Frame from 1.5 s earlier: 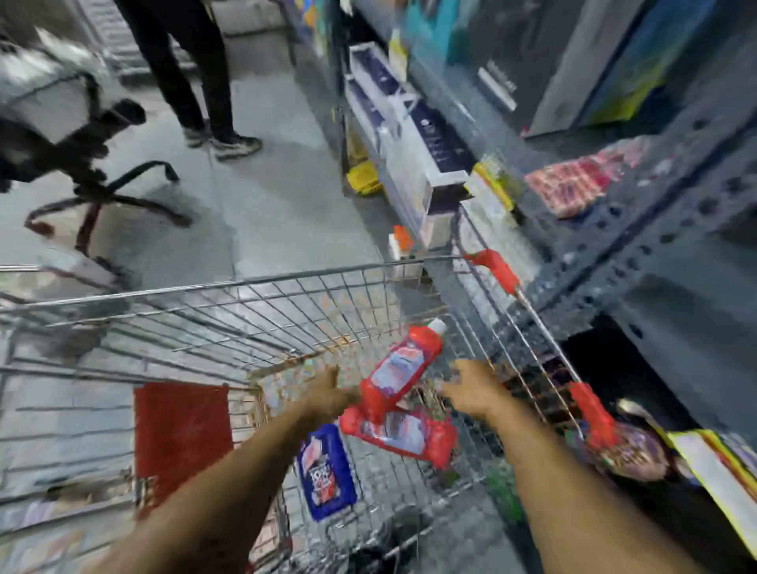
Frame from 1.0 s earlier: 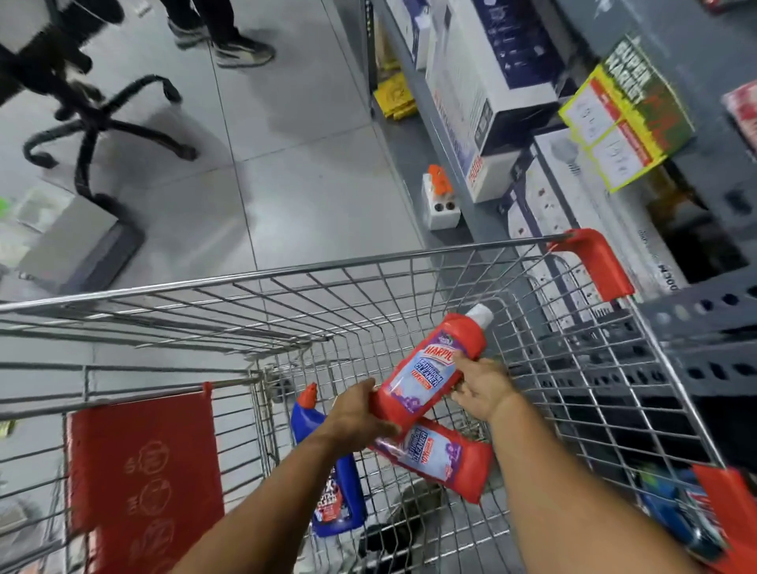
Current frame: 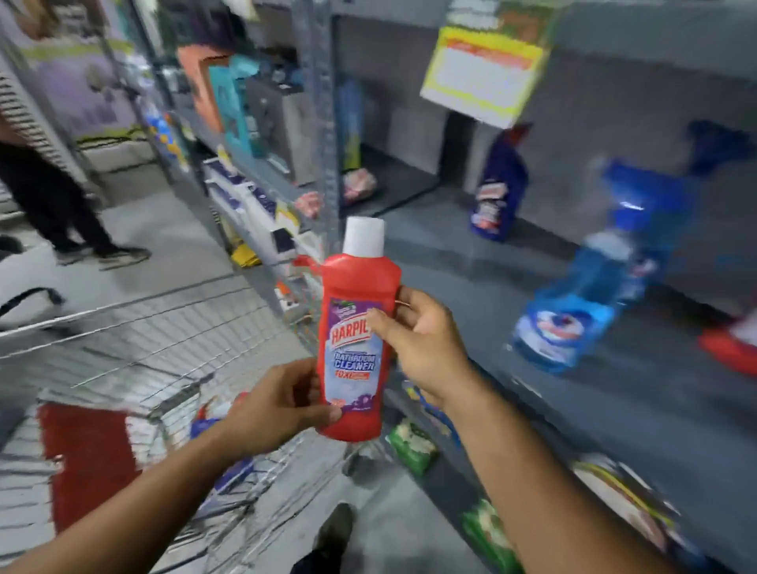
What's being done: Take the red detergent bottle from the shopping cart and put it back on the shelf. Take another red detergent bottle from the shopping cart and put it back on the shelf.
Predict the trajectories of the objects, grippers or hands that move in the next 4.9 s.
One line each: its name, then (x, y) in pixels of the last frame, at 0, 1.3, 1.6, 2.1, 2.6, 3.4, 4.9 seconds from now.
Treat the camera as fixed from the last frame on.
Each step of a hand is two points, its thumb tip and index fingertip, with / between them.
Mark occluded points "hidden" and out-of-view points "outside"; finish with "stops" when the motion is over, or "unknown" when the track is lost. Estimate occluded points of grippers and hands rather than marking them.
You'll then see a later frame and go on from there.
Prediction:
red Harpic bottle with white cap: (356, 337) outside stops
red Harpic bottle with white cap: (282, 393) (282, 393) (282, 393) (282, 393) (277, 403) (258, 296) hidden
left hand: (337, 417)/(343, 381) outside (387, 405)/(381, 381) (232, 387)/(232, 395) (260, 392)/(262, 409) (249, 277)/(244, 274) (398, 352)/(394, 340)
right hand: (366, 315)/(369, 298) outside (537, 454)/(538, 437) (277, 350)/(275, 341) (297, 393)/(299, 398) (282, 353)/(297, 329) (548, 495)/(555, 476)

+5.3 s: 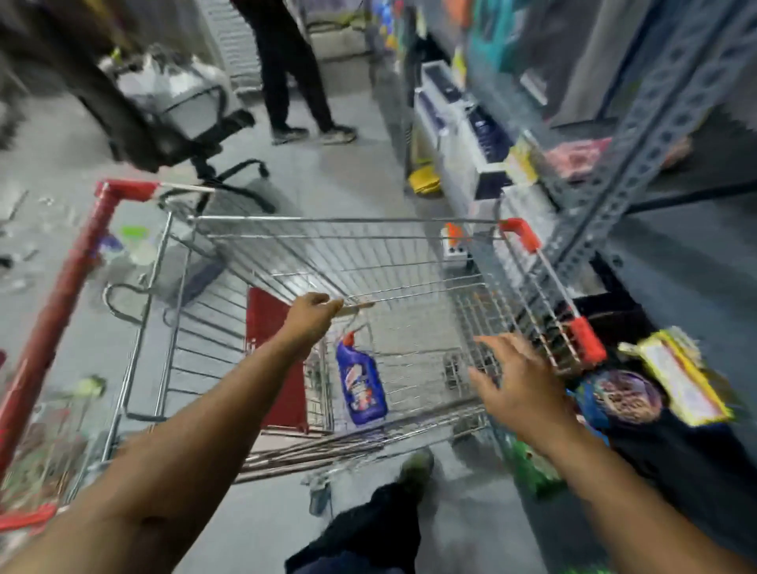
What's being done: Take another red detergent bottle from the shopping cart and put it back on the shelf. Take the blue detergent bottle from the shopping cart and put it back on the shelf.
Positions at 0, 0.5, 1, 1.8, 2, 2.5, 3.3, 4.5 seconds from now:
blue Harpic bottle with orange cap: (361, 381) (355, 370) (363, 371) (741, 373) outside outside outside outside
left hand: (342, 303)/(336, 313) (353, 336)/(342, 346) (367, 347)/(357, 356) outside outside outside outside outside
right hand: (471, 371)/(475, 342) (374, 381)/(388, 373) (366, 401)/(375, 392) (628, 416)/(675, 371) outside outside outside outside

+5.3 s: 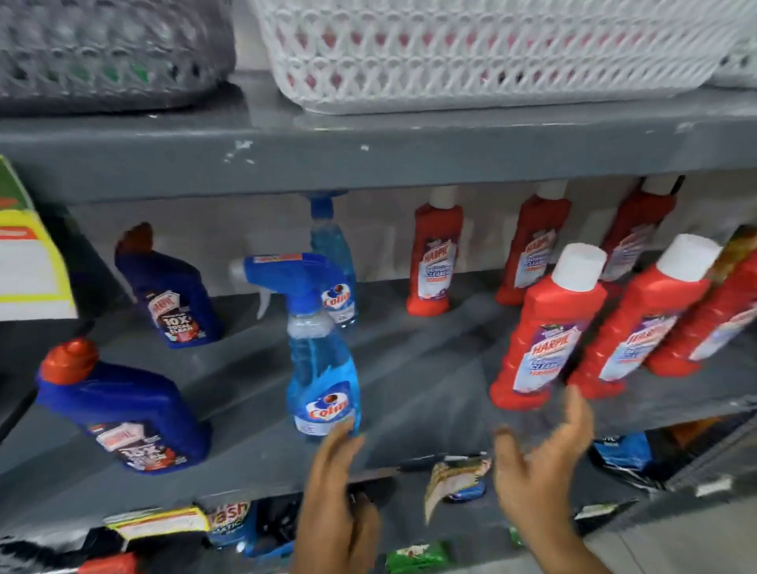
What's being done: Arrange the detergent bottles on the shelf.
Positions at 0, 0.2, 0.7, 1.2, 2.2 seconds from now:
red Harpic bottle with white cap: (546, 337) (546, 337) (472, 351) stops
left hand: (354, 503)/(364, 427) (506, 447)/(483, 378) (468, 455)/(461, 377) (586, 449)/(578, 377) (714, 401)/(685, 341)
right hand: (502, 425)/(556, 387) (536, 413)/(558, 354) (477, 412)/(475, 369) (619, 393)/(641, 345) (707, 377)/(706, 337)

